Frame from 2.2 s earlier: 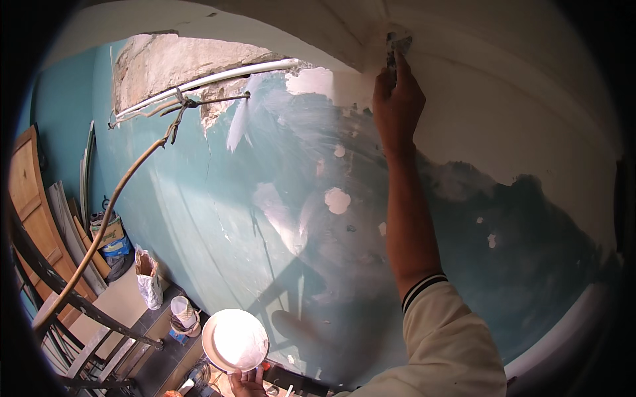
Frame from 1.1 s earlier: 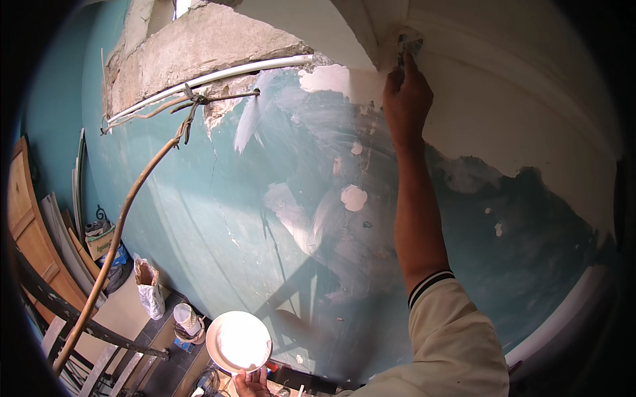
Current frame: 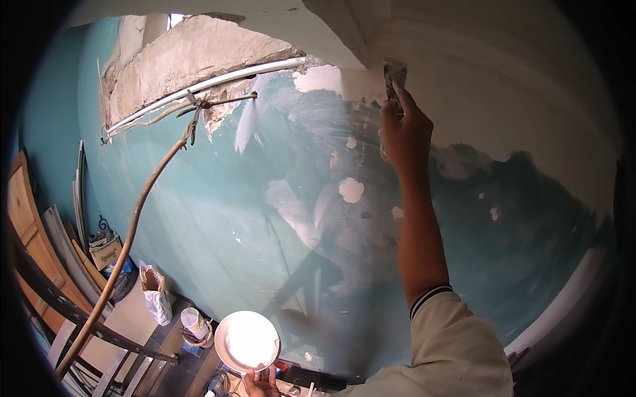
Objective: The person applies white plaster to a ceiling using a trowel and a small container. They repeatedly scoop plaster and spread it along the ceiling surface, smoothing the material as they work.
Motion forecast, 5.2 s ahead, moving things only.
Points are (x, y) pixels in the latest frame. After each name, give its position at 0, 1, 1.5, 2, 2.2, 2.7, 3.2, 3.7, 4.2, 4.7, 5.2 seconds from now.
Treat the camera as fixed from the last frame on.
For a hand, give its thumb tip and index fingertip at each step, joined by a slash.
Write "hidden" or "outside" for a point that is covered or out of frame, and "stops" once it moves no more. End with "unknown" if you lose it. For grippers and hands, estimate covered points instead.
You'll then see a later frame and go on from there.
round white plaster tub: (247, 342) (234, 335) (239, 342) (224, 363) (225, 363) (219, 388) outside outside outside outside outside
plaster-covered putty knife: (395, 91) (337, 320) (369, 78) (357, 104) (338, 111) (366, 80) (348, 66) (376, 70) (377, 40) (373, 60) (369, 84)
left hand: (245, 372)/(251, 363) (244, 368)/(243, 359) (244, 378)/(241, 368) outside/(231, 387) outside/(232, 388) outside outside outside outside outside outside
right hand: (388, 105)/(389, 88) (345, 321)/(339, 321) (373, 83)/(362, 79) (364, 107)/(348, 111) (351, 119)/(326, 119) (372, 77)/(358, 72) (360, 65)/(333, 58) (382, 71)/(371, 59) (381, 28)/(374, 20) (378, 53)/(363, 50) (375, 85)/(358, 83)

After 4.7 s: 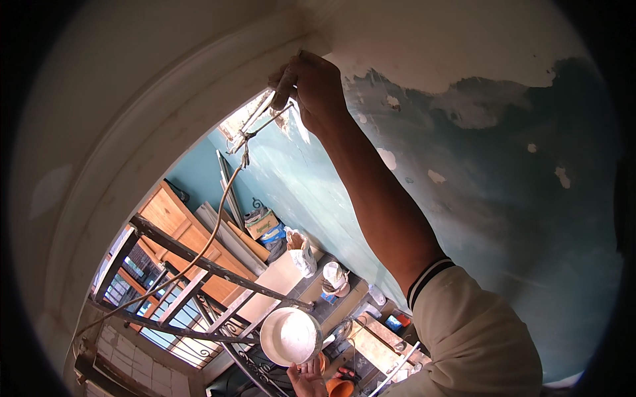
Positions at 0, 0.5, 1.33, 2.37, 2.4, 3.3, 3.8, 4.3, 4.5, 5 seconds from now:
plaster-covered putty knife: (291, 69) (324, 71) (258, 108) (255, 95) (246, 102) (315, 77) (290, 57) (305, 72) (307, 63) (228, 131)
right hand: (290, 63)/(278, 72) (326, 71)/(317, 76) (264, 102)/(255, 110) (257, 89)/(244, 99) (246, 97)/(233, 106) (313, 73)/(301, 70) (290, 47)/(280, 48) (302, 68)/(288, 70) (304, 59)/(291, 63) (229, 128)/(217, 123)

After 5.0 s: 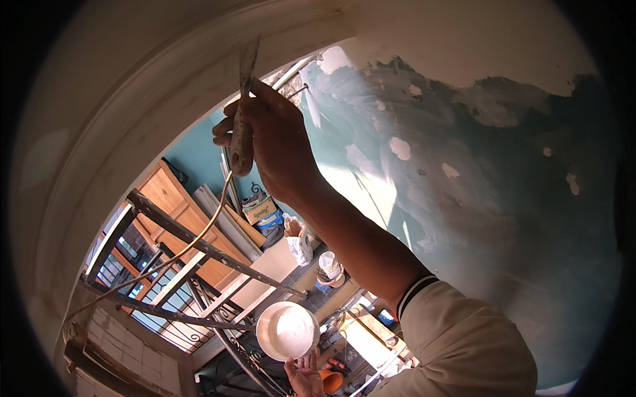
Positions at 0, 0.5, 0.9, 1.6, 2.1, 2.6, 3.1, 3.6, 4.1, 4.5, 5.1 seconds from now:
round white plaster tub: (287, 331) (281, 333) (283, 332) (288, 329) (286, 330) (286, 334) (285, 324) (294, 287) (337, 259) (356, 248) (364, 250)
plaster-covered putty knife: (244, 101) (292, 35) (326, 42) (358, 38) (351, 39) (284, 69) (278, 283) (368, 268) (393, 244) (422, 139) outside
left hand: (287, 360)/(293, 350) (295, 366)/(292, 353) (285, 362)/(291, 350) (300, 362)/(301, 348) (309, 365)/(306, 351) (292, 363)/(295, 354) (285, 355)/(292, 344) (301, 322)/(287, 312) (350, 299)/(314, 288) (358, 285)/(337, 276) (359, 283)/(344, 274)
right hand: (246, 98)/(233, 92) (289, 24)/(278, 29) (322, 38)/(307, 42) (355, 48)/(355, 41) (347, 48)/(347, 39) (283, 81)/(281, 66) (296, 286)/(276, 276) (388, 273)/(371, 266) (416, 249)/(397, 242) (441, 149)/(428, 139) outside

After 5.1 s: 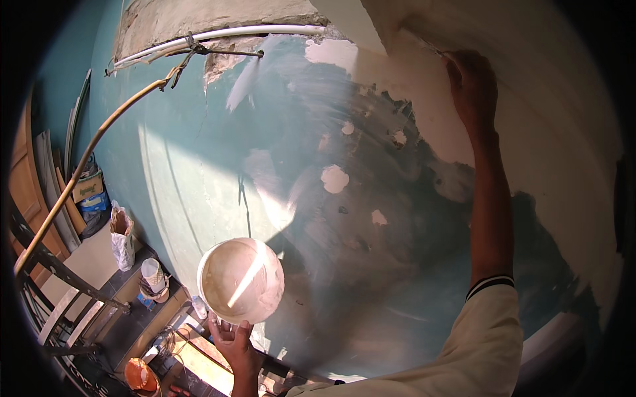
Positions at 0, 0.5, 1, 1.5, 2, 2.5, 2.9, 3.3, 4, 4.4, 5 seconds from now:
plaster-covered putty knife: (439, 52) (468, 62) (446, 66) (470, 68) (465, 61) (441, 53) (455, 52) (436, 49) (451, 57) (435, 50) (468, 68)
right hand: (445, 60)/(447, 54) (475, 71)/(476, 64) (463, 84)/(452, 67) (481, 83)/(474, 69) (475, 76)/(469, 61) (453, 65)/(450, 53) (460, 61)/(459, 51) (443, 61)/(441, 52) (468, 75)/(446, 55) (455, 66)/(433, 47) (479, 85)/(463, 65)

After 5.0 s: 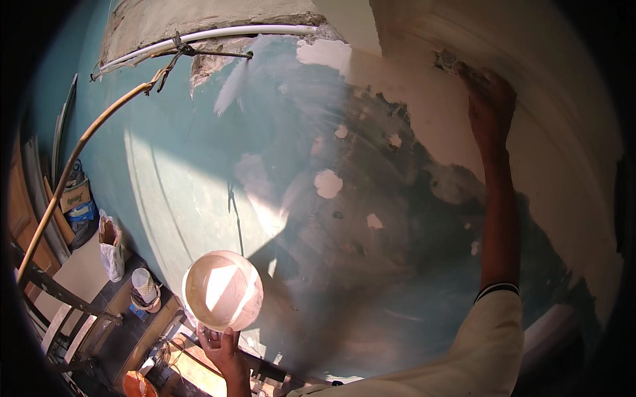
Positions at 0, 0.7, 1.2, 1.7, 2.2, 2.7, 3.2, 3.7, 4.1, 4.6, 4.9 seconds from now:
round white plaster tub: (223, 292) (220, 294) (218, 290) (184, 302) (157, 355) (170, 388) outside outside outside outside (169, 391)
plaster-covered putty knife: (462, 68) (451, 64) (441, 94) (277, 306) (282, 227) hidden outside outside outside (400, 9) outside
left hand: (227, 330)/(201, 318) (224, 331)/(201, 323) (221, 329)/(199, 317) (190, 346)/(182, 329) (189, 396)/(168, 382) outside outside outside outside outside outside
right hand: (472, 85)/(457, 66) (469, 81)/(452, 63) (438, 116)/(437, 97) (289, 311)/(275, 305) (289, 240)/(286, 232) unknown

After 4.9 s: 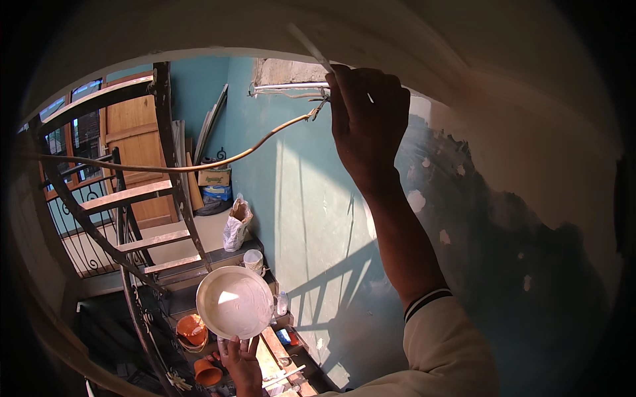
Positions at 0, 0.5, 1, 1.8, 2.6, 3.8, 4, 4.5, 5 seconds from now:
round white plaster tub: (236, 303) (225, 308) (220, 316) (208, 324) (213, 318) (228, 306) (226, 305) (219, 307) (205, 290)
plaster-covered putty knife: (328, 67) (332, 71) (369, 86) (394, 92) (358, 72) (415, 73) (429, 75) (451, 110) (283, 263)
left hand: (232, 340)/(222, 328) (224, 346)/(216, 334) (220, 353)/(213, 340) (212, 362)/(203, 348) (215, 354)/(207, 342) (228, 340)/(219, 331) (227, 340)/(219, 331) (220, 341)/(209, 329) (223, 336)/(190, 322)
right hand: (336, 85)/(337, 73) (345, 104)/(343, 68) (366, 110)/(371, 80) (369, 106)/(377, 80) (354, 95)/(361, 67) (418, 82)/(418, 73) (430, 82)/(432, 74) (452, 119)/(454, 115) (298, 271)/(287, 263)

